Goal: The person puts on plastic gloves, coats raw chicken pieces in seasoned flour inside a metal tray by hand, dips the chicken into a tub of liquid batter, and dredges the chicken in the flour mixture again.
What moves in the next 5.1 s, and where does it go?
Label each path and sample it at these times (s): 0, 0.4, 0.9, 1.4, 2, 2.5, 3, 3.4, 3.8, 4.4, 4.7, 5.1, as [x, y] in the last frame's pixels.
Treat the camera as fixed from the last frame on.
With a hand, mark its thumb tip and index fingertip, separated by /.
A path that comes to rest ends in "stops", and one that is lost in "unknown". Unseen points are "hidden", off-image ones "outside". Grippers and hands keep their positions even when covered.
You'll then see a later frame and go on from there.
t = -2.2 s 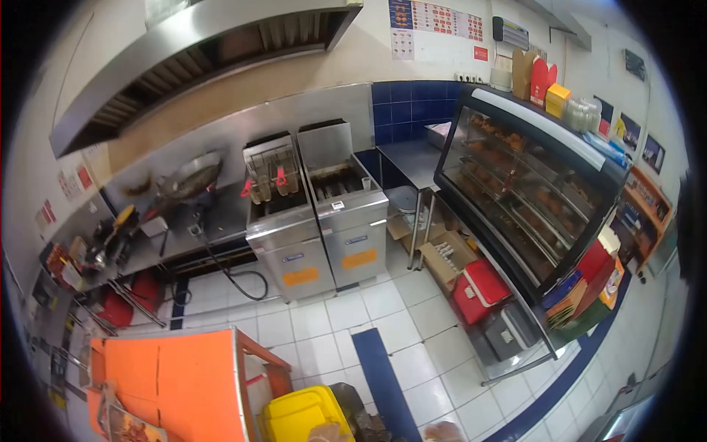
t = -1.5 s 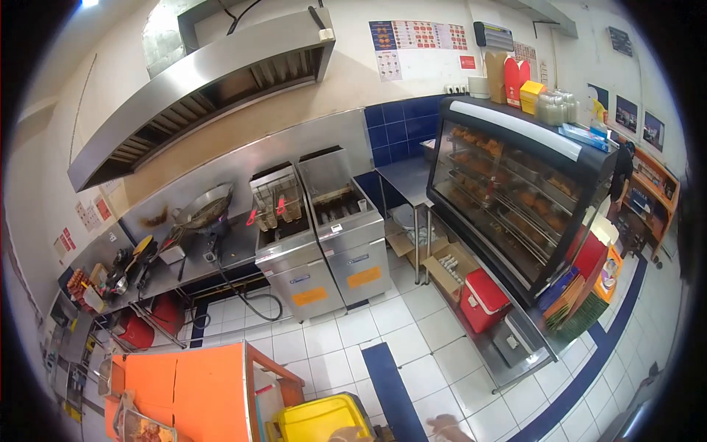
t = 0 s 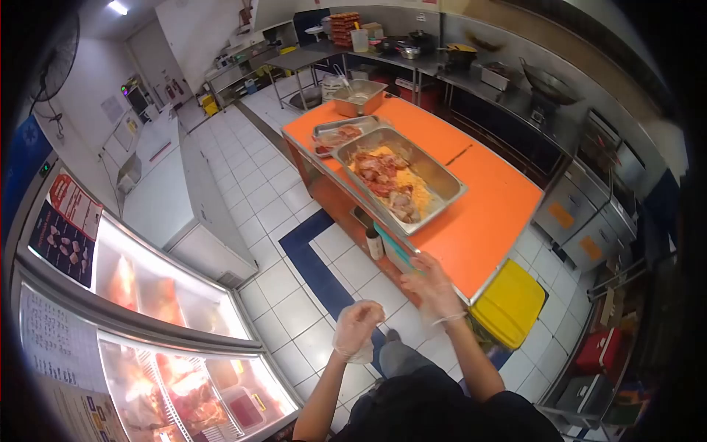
left hand: [380, 313]/[380, 312] [308, 214]/[309, 218] [348, 137]/[361, 146] [370, 153]/[371, 165] [367, 148]/[371, 155] [364, 147]/[374, 156] [380, 156]/[375, 165] [377, 166]/[380, 165] [383, 167]/[383, 179] [372, 153]/[374, 157] [394, 152]/[385, 163] [394, 151]/[393, 162]
right hand: [412, 280]/[419, 252] [422, 178]/[420, 180] [393, 170]/[415, 177] [375, 151]/[389, 156] [384, 143]/[393, 145] [368, 158]/[380, 155] [378, 157]/[382, 158] [397, 203]/[405, 199] [383, 183]/[394, 178] [412, 193]/[419, 207] [396, 171]/[402, 189] [389, 154]/[394, 166]

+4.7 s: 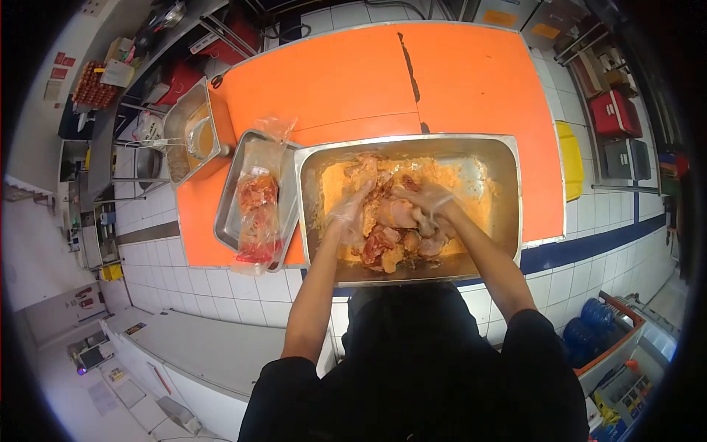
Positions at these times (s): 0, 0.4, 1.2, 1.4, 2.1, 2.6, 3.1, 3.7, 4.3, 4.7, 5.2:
heap of chicken pieces: [395, 219] [392, 219] [382, 208] [377, 205] [390, 204] [375, 204] [374, 212] [378, 212] [376, 207] [374, 212] [380, 221]
left hand: [373, 181]/[359, 189] [368, 177]/[365, 175] [390, 238]/[384, 235] [393, 249]/[375, 213] [342, 208]/[334, 207] [358, 189]/[365, 192] [366, 207]/[371, 208] [387, 233]/[362, 248] [399, 248]/[388, 238] [356, 177]/[345, 169] [341, 168]/[357, 179]
right hand: [397, 195]/[415, 196] [378, 196]/[386, 190] [404, 221]/[407, 233] [387, 219]/[386, 221] [469, 211]/[480, 188] [380, 189]/[393, 167] [385, 222]/[389, 213] [411, 225]/[425, 215] [435, 215]/[449, 199] [370, 183]/[386, 161] [355, 192]/[361, 172]

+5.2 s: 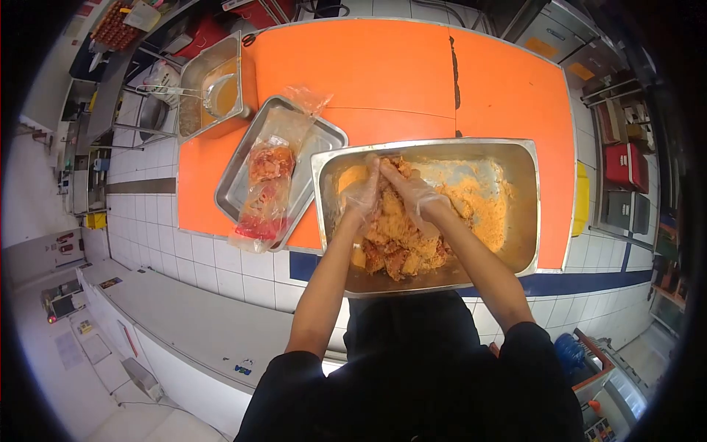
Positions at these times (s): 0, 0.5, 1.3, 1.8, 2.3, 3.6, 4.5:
heap of chicken pieces: [405, 221] [421, 223] [404, 219] [410, 222] [404, 223] [402, 221] [415, 218]
left hand: [375, 158]/[383, 172] [380, 207]/[370, 203] [416, 256]/[411, 237] [384, 250]/[382, 226] [386, 195]/[376, 189] [376, 187]/[355, 197] [372, 222]/[366, 211]
right hand: [383, 185]/[391, 165] [475, 234]/[492, 242] [423, 255]/[414, 226] [471, 265]/[471, 237] [402, 254]/[401, 222] [388, 222]/[418, 211] [479, 252]/[484, 232]

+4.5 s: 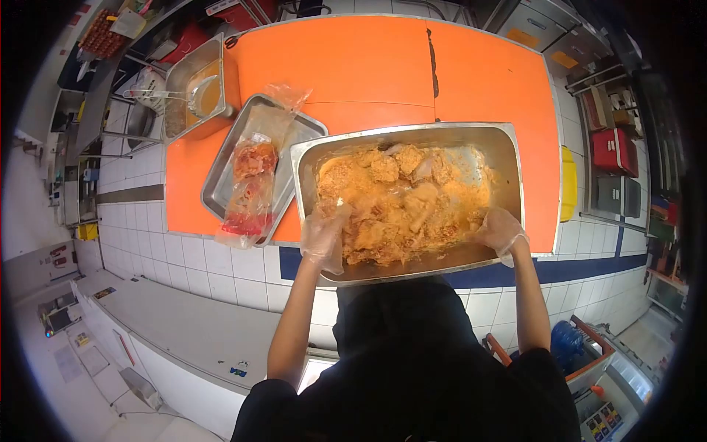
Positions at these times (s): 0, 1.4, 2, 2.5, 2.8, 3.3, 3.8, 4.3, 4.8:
shallow steel tray: [263, 169] [263, 169] [263, 169] [263, 169] [263, 169] [263, 169] [263, 169] [263, 169] [282, 116]
plastic bag of raw chicken: [255, 169] [255, 169] [255, 169] [255, 169] [255, 169] [255, 169] [255, 169] [255, 169] [279, 119]
heap of chicken pieces: [398, 206] [386, 211] [403, 212] [396, 216] [390, 218] [413, 212] [404, 208] stops
left hand: [352, 209]/[347, 200] [368, 189]/[348, 158] [435, 227]/[430, 211] [354, 193]/[351, 210] [358, 178]/[374, 185] [439, 198]/[432, 193] [319, 188]/[319, 179] [225, 228]/[226, 228] [275, 163]/[283, 168]
right hand: [463, 235]/[468, 216] [365, 183]/[391, 162] [448, 226]/[449, 197] [395, 178]/[421, 154] [366, 195]/[384, 170] [476, 203]/[480, 199] [458, 228]/[462, 211] [404, 251]/[417, 233] [406, 251]/[421, 243]

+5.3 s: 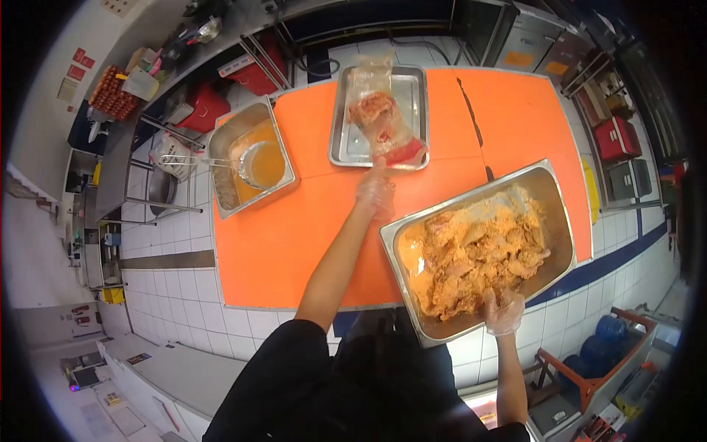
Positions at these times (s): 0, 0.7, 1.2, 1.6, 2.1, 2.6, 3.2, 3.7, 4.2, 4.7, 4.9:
large deep steel tray: [479, 252] [449, 252] [302, 266] [286, 262] [287, 266] [283, 272] stops
square steel batter tub: [252, 158] [252, 158] [252, 158] [249, 159] [267, 154] [270, 159] stops
floured chicken piece: hidden hidden hidden hidden hidden hidden [282, 286] [287, 287] [260, 180] hidden hidden
floured chicken drumstick: hidden hidden hidden hidden hidden hidden hidden hidden [268, 261] [222, 192] [249, 172]
floured chicken drumstick: hidden hidden hidden hidden hidden hidden hidden hidden hidden [358, 284] [361, 302]
left hand: [380, 162]/[386, 173] [355, 289]/[363, 278] [228, 293]/[224, 295] [215, 291]/[212, 295] [210, 284]/[207, 287] [207, 282]/[203, 286] [192, 280]/[189, 281] [262, 268]/[262, 267] [269, 265]/[272, 260] [222, 196]/[219, 187] [249, 176]/[248, 169]
right hand: [491, 293]/[506, 290] [436, 300]/[442, 305] [262, 317]/[271, 323] [229, 198]/[244, 190] [245, 203]/[276, 211] [283, 267]/[297, 262] [279, 287]/[281, 280] [285, 286]/[286, 281] [256, 176]/[263, 169] [335, 294]/[341, 287] [345, 311]/[351, 309]

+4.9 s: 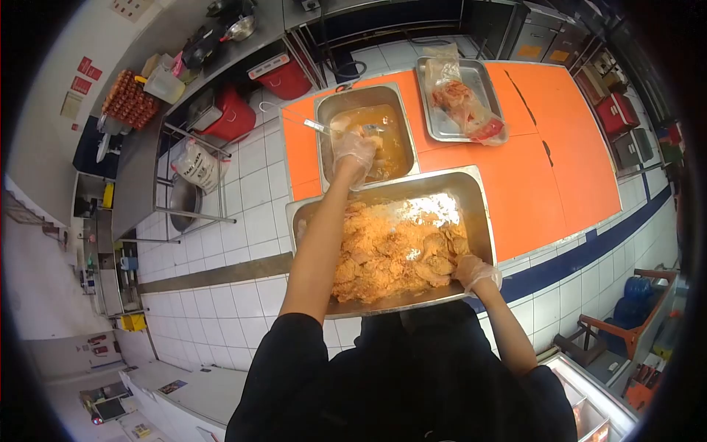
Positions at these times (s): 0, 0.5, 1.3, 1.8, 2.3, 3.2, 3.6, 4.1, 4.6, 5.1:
floured chicken drumstick: [460, 265] [409, 164] [369, 170] stops
left hand: [374, 142]/[366, 138] [386, 225]/[382, 223] [420, 266]/[421, 259] [363, 259]/[354, 246] [372, 274]/[346, 250] [340, 276]/[335, 273] [354, 294]/[349, 294] [362, 278]/[350, 281] [415, 270]/[400, 253] [354, 259]/[339, 250]
right hand: [457, 270]/[460, 269] [403, 164]/[412, 166] [441, 259]/[437, 252] [449, 227]/[451, 228] [441, 257]/[443, 256] [449, 242]/[454, 237] [464, 225]/[467, 224] [417, 264]/[426, 261] [421, 273]/[426, 270] [456, 251]/[457, 242]

